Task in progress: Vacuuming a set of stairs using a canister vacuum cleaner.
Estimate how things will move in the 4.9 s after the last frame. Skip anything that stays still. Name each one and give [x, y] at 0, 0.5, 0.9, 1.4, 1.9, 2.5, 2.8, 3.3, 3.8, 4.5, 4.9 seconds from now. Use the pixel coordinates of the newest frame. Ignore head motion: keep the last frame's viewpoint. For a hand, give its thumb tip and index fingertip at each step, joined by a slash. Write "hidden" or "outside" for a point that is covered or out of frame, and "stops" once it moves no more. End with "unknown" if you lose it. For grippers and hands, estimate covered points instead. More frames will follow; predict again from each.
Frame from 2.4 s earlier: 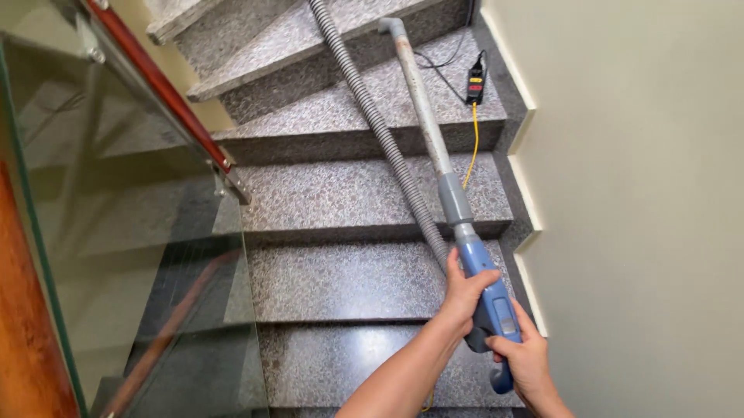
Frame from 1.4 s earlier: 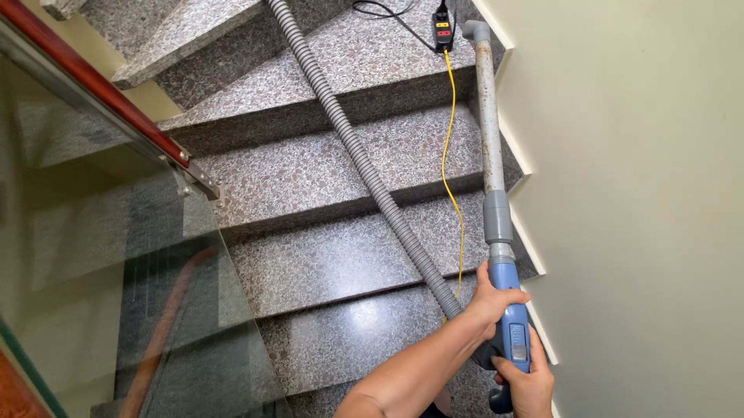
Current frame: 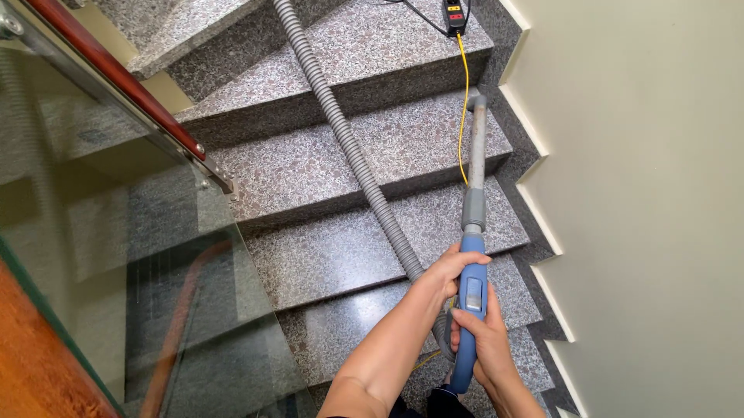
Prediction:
vacuum wand with blue handle and gray hose: [473, 209] [464, 190] [467, 189] [467, 218] [437, 251] [426, 259] [426, 223] [443, 225] [445, 229] [434, 217] [446, 200]
left hand: [488, 261]/[478, 242] [482, 233]/[472, 225] [483, 232]/[476, 223] [481, 270]/[471, 256] [429, 307]/[430, 285] [416, 319]/[415, 290] [430, 271]/[428, 256] [450, 280]/[444, 261] [447, 302]/[438, 266] [449, 270]/[441, 250] [464, 247]/[455, 232]
right hand: [454, 311]/[471, 279] [451, 278]/[469, 250] [453, 274]/[471, 251] [445, 315]/[466, 293] [385, 355]/[410, 331] [363, 379]/[395, 334] [396, 328]/[416, 296] [417, 318]/[424, 305] [406, 355]/[422, 327] [421, 323]/[430, 305] [433, 289]/[439, 276]

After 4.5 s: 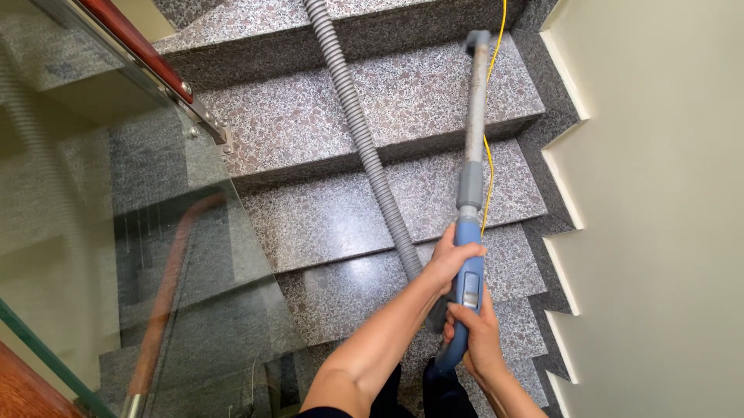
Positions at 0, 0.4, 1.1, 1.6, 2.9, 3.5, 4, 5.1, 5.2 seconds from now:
vacuum wand with blue handle and gray hose: [471, 186] [485, 166] [439, 193] [452, 212] [513, 197] [485, 216] [465, 219] [424, 264] [421, 261]
left hand: [482, 247]/[471, 223] [499, 220]/[486, 202] [471, 249]/[448, 230] [500, 283]/[474, 264] [519, 267]/[502, 243] [476, 290]/[466, 261] [447, 293]/[443, 260] [374, 322]/[386, 286] [373, 317]/[382, 280]
right hand: [452, 306]/[460, 285] [467, 270]/[474, 254] [460, 320]/[466, 277] [486, 359]/[507, 305] [471, 319]/[500, 291] [456, 337]/[458, 315] [489, 177]/[495, 178] [453, 231]/[463, 230] [450, 229]/[460, 230]

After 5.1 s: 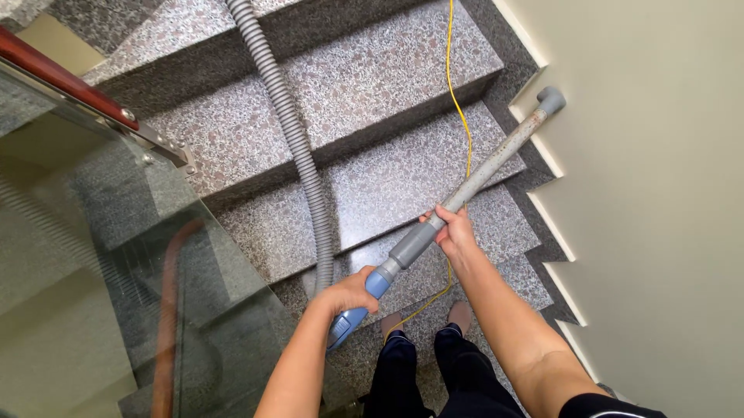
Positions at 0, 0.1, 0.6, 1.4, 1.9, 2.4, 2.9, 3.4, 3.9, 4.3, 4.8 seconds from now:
vacuum wand with blue handle and gray hose: [414, 244] [411, 242] [402, 225] [396, 221] [405, 237] [418, 251] [422, 251] [425, 255] [437, 270] [446, 279] [448, 285]
left hand: [375, 311]/[381, 273] [374, 307]/[376, 269] [367, 276]/[366, 242] [356, 263]/[362, 232] [356, 276]/[366, 244] [368, 282]/[381, 251] [384, 280]/[390, 253] [389, 282]/[395, 258] [399, 292]/[407, 267] [406, 297]/[416, 273] [406, 302]/[416, 278]
right hand: [437, 205]/[447, 202] [434, 203]/[444, 203] [422, 195]/[429, 196] [421, 192]/[426, 194] [435, 211]/[441, 214] [451, 231]/[453, 234] [449, 232]/[447, 235] [449, 237]/[448, 240] [464, 256]/[464, 260] [475, 268]/[469, 273] [478, 277]/[475, 279]

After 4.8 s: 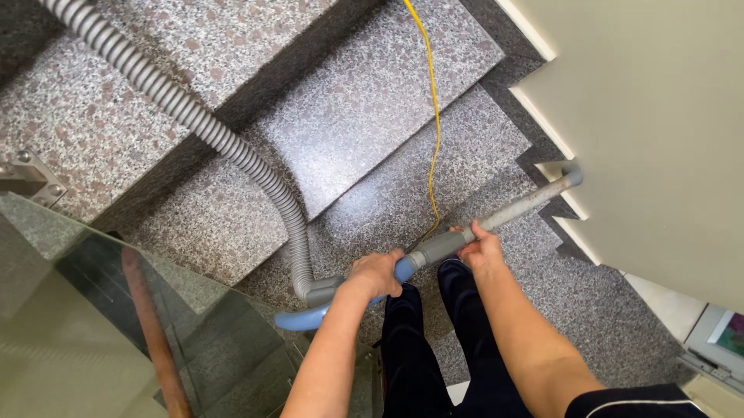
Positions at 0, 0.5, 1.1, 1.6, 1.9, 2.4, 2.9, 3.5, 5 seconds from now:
vacuum wand with blue handle and gray hose: [442, 246] [416, 231] [399, 211] [399, 216] [390, 236] [376, 266] [355, 249] [359, 140] outside
left hand: [395, 293]/[401, 256] [384, 279]/[380, 248] [375, 267]/[365, 235] [383, 278]/[368, 248] [367, 302]/[355, 263] [328, 332]/[321, 281] [364, 353]/[346, 288] [448, 306]/[396, 237] [406, 73]/[332, 60]
right hand: [475, 220]/[471, 221] [443, 199]/[439, 201] [417, 173]/[416, 176] [412, 177]/[412, 179] [406, 195]/[408, 195] [412, 225]/[409, 225] [361, 176]/[362, 145] [426, 144]/[397, 74] [477, 204]/[449, 103]

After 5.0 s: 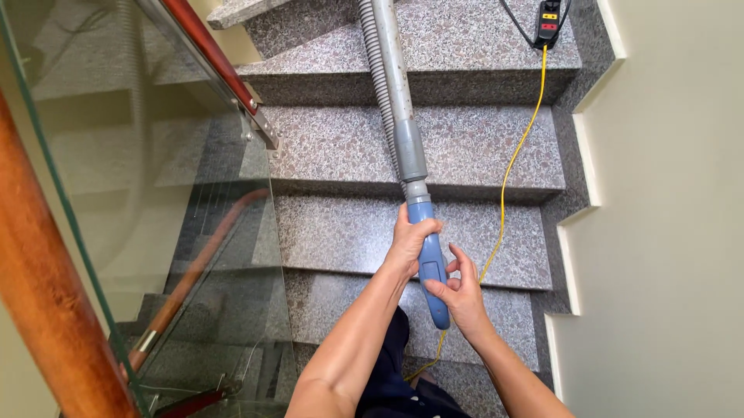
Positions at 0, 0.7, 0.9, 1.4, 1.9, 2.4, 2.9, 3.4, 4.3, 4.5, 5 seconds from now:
vacuum wand with blue handle and gray hose: [409, 151] [384, 65] [376, 43] outside outside outside outside outside outside outside outside
left hand: [440, 224]/[425, 204] [391, 133]/[385, 117] [374, 112]/[374, 99] [381, 46]/[379, 34] outside outside outside outside outside outside outside
right hand: [431, 282]/[453, 247] [374, 72]/[384, 59] [365, 46]/[378, 36] outside outside outside outside outside outside outside outside

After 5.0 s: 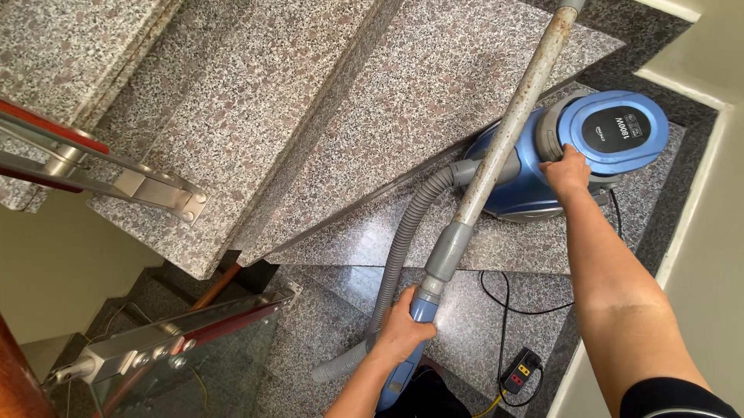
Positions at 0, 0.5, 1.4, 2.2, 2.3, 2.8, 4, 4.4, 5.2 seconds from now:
vacuum wand with blue handle and gray hose: [449, 251] [463, 243] [474, 229] [440, 272] [430, 279] [376, 295] [290, 360] outside outside
blue canister vacuum cleaner: [570, 153] [573, 150] [575, 153] [550, 202] [548, 214] [492, 258] [436, 311] [414, 352] [402, 369]
left hand: [432, 328]/[422, 287] [448, 317]/[435, 277] [455, 303]/[442, 267] [418, 354]/[406, 307] [408, 363]/[396, 314] [361, 384]/[347, 334] outside/[275, 385] outside outside
right hand: [541, 166]/[568, 144] [545, 161]/[563, 144] [567, 152]/[588, 137] [543, 222]/[551, 216] [533, 231]/[541, 227] [465, 291]/[469, 281] [380, 394]/[381, 378] outside outside

